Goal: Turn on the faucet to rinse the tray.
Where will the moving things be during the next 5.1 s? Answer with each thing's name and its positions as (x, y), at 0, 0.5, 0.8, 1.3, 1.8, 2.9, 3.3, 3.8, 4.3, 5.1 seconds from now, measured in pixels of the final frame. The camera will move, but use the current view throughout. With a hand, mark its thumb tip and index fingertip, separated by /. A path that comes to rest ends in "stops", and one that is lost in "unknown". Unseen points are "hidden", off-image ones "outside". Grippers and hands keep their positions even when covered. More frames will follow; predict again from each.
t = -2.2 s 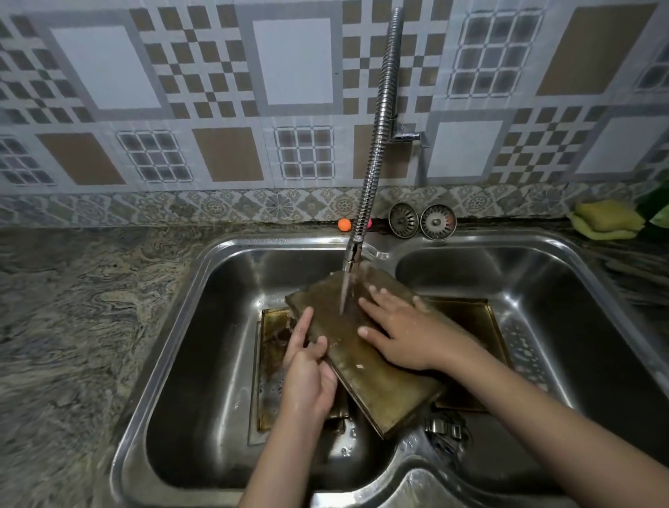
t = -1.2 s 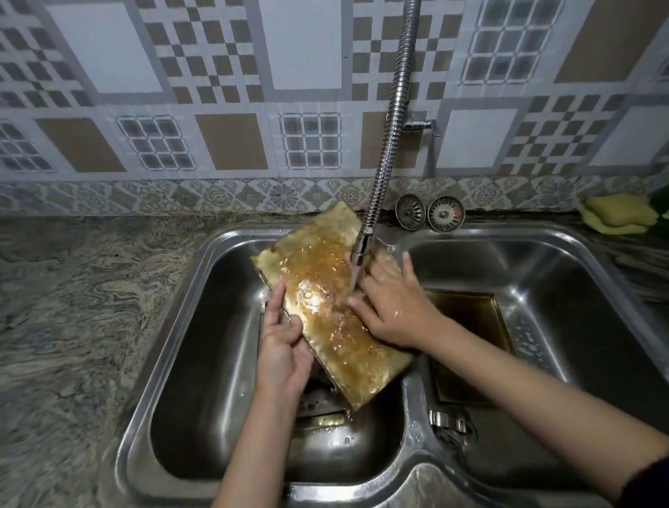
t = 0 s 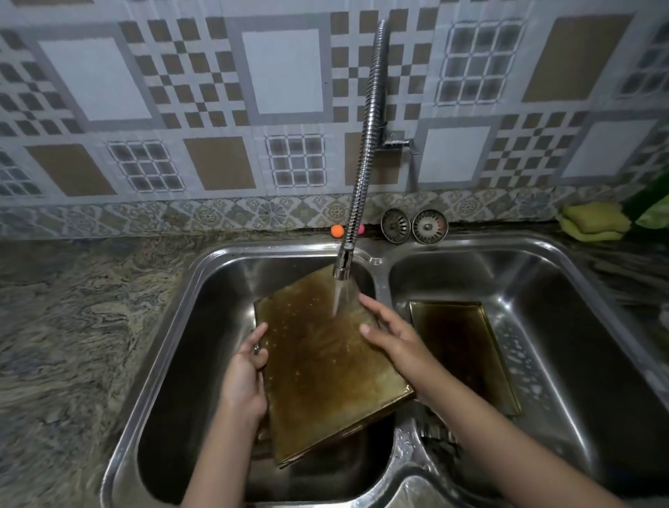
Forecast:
tarnished metal baking tray: (329, 361) (476, 294) (466, 316) (458, 352) stops
tarnished metal baking tray: (295, 371) (295, 371) (295, 371) (303, 364) (310, 355) (345, 349) (325, 341) (338, 349) (327, 369) (300, 359)
left hand: (264, 353)/(269, 324) (288, 371)/(290, 361) (279, 380)/(277, 382) (271, 388)/(266, 380) (284, 348)/(290, 331) (302, 353)/(302, 335) (292, 344)/(291, 326) (304, 355)/(302, 336) (296, 370)/(294, 353) (255, 362)/(255, 346)
right hand: (358, 327)/(356, 294) (499, 272)/(505, 235) (455, 334)/(447, 301) (414, 351)/(421, 324) (384, 332)/(385, 302) (340, 317)/(346, 279) (322, 317)/(333, 275) (310, 322)/(311, 289) (315, 367)/(298, 335) (363, 329)/(344, 311)

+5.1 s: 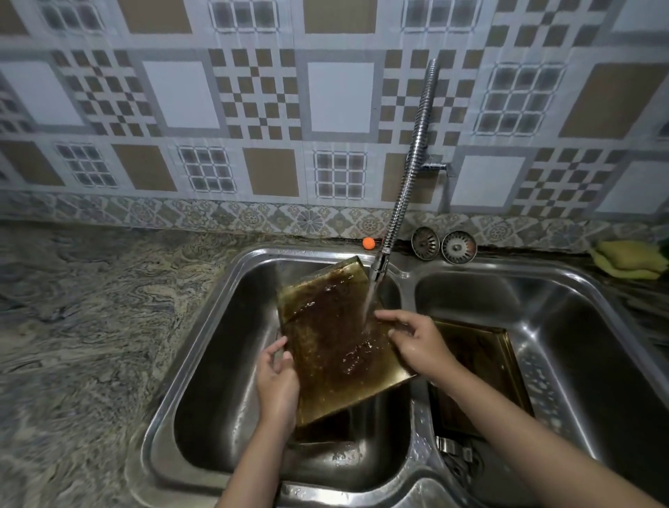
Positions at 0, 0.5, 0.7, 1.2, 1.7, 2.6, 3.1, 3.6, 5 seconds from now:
tarnished metal baking tray: (340, 338) (338, 315) (338, 311) (395, 343) (376, 357) (352, 312) (338, 326) (378, 342) (476, 360)
tarnished metal baking tray: (307, 383) (307, 383) (307, 383) (307, 383) (307, 383) hidden hidden hidden (320, 368)
left hand: (286, 351)/(287, 336) (325, 285)/(340, 278) (321, 311)/(315, 279) (341, 347)/(337, 317) (332, 354)/(331, 323) (310, 337)/(306, 301) (285, 334)/(289, 301) (311, 344)/(318, 320) (291, 375)/(292, 353)
right hand: (389, 332)/(372, 313) (346, 351)/(331, 336) (348, 337)/(335, 315) (355, 356)/(346, 324) (364, 345)/(361, 312) (367, 354)/(363, 309) (359, 362)/(364, 317) (420, 337)/(409, 311) (441, 354)/(447, 327)

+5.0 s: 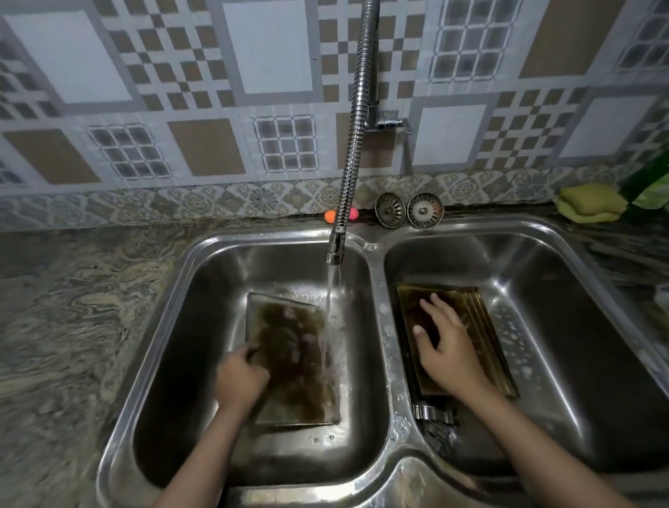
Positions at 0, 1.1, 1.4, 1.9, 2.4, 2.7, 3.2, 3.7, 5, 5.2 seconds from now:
tarnished metal baking tray: (291, 359) (335, 333) (362, 331) (365, 341) (325, 310) (348, 320) (298, 336) (326, 344) (368, 330) (364, 331)
left hand: (261, 370)/(261, 346) (280, 342)/(282, 319) (305, 344)/(305, 321) (310, 346)/(312, 324) (276, 331)/(273, 311) (292, 337)/(291, 318) (240, 350)/(239, 330) (272, 352)/(279, 350) (316, 340)/(305, 308) (313, 341)/(298, 308)
right hand: (414, 328)/(418, 299) (326, 325)/(316, 285) (324, 341)/(309, 303) (333, 292)/(340, 265) (284, 352)/(263, 316) (295, 310)/(290, 273) (351, 328)/(340, 300) (365, 303)/(354, 287) (346, 320)/(337, 281) (341, 356)/(327, 316)

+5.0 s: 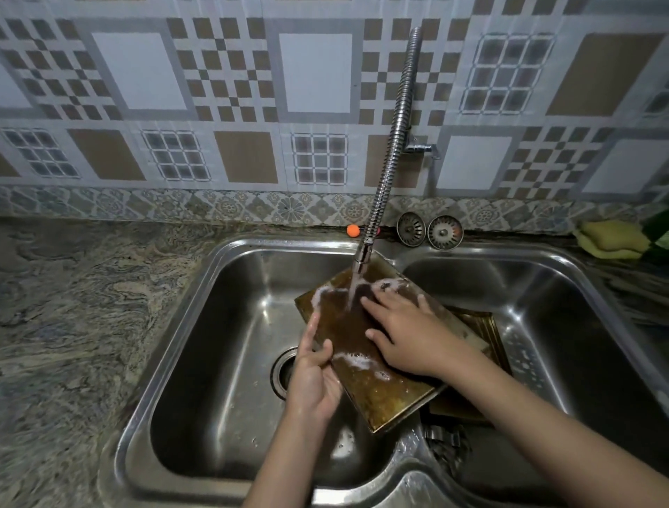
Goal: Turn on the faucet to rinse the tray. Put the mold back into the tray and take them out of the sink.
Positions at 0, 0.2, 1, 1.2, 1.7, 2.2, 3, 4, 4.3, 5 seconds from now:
tarnished metal baking tray: (385, 340) (380, 341) (357, 344) (335, 348) (333, 357) (321, 304) (356, 330) (476, 361) stops
left hand: (334, 345)/(325, 313) (331, 346)/(318, 313) (312, 333)/(306, 300) (292, 339)/(289, 308) (283, 344)/(287, 314) (286, 315)/(280, 287) (294, 326)/(299, 300) (413, 372)/(406, 336) (412, 372)/(403, 340) (389, 208)/(403, 182)
right hand: (364, 328)/(358, 290) (357, 362)/(346, 323) (332, 322)/(331, 289) (330, 354)/(322, 320) (337, 347)/(335, 309) (355, 307)/(347, 270) (408, 313)/(397, 289) (429, 372)/(428, 338) (421, 371)/(422, 341) (441, 167)/(443, 151)

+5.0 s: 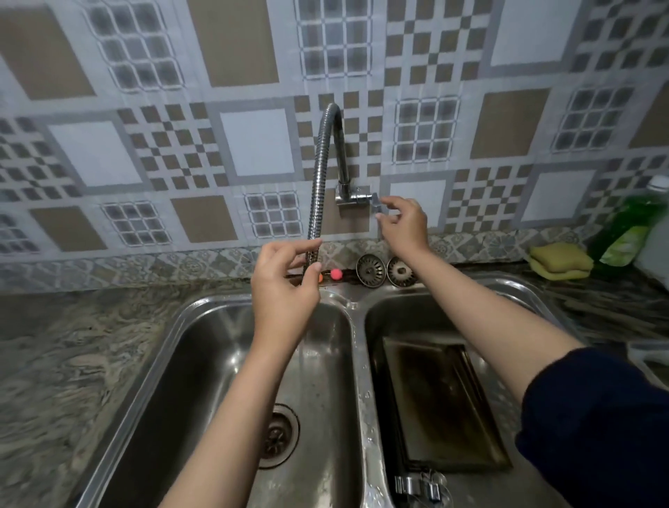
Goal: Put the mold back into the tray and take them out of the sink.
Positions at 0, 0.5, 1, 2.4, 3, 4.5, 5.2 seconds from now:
tarnished metal baking tray: (441, 403) (441, 403) (441, 403) (441, 403) (441, 403) (464, 362) (516, 248)
bunch of metal cookie molds: (421, 488) (421, 488) (421, 488) outside (460, 459) (472, 409) (518, 335)
chrome faucet handle: (380, 204) (374, 183) stops
left hand: (318, 262)/(324, 240) (316, 264)/(321, 240) (357, 316)/(373, 301) outside/(436, 485) (442, 456)/(452, 427) (480, 444)/(434, 362) (515, 329)/(470, 276)
right hand: (380, 214)/(381, 199) (376, 178)/(375, 169) (381, 250)/(378, 235) (434, 507)/(426, 489) (464, 438)/(455, 442) (480, 417)/(490, 363) (544, 326)/(529, 292)

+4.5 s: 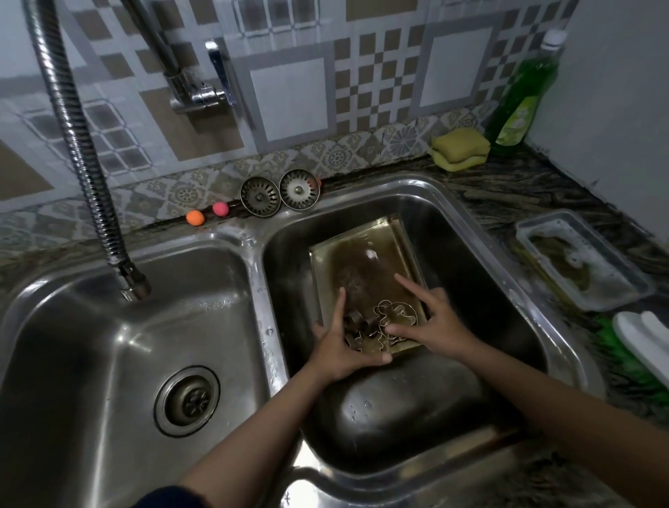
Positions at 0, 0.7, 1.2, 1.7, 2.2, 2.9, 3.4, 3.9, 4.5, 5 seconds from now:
tarnished metal baking tray: (366, 283) (385, 136) (381, 28) outside outside (375, 286) (190, 382) outside outside outside
bunch of metal cookie molds: (380, 325) (416, 270) (425, 239) hidden hidden (362, 433) outside outside outside outside
left hand: (391, 355)/(342, 286) (399, 246)/(352, 186) (397, 198)/(351, 136) (396, 195)/(346, 122) (401, 201)/(343, 114) (381, 334)/(325, 258) (200, 408)/(152, 350) outside outside outside
right hand: (387, 333)/(395, 275) (427, 238)/(411, 197) (419, 188)/(406, 139) (417, 192)/(421, 62) (420, 198)/outside (411, 312)/(475, 248) (233, 389)/(254, 327) outside/(10, 365) outside outside

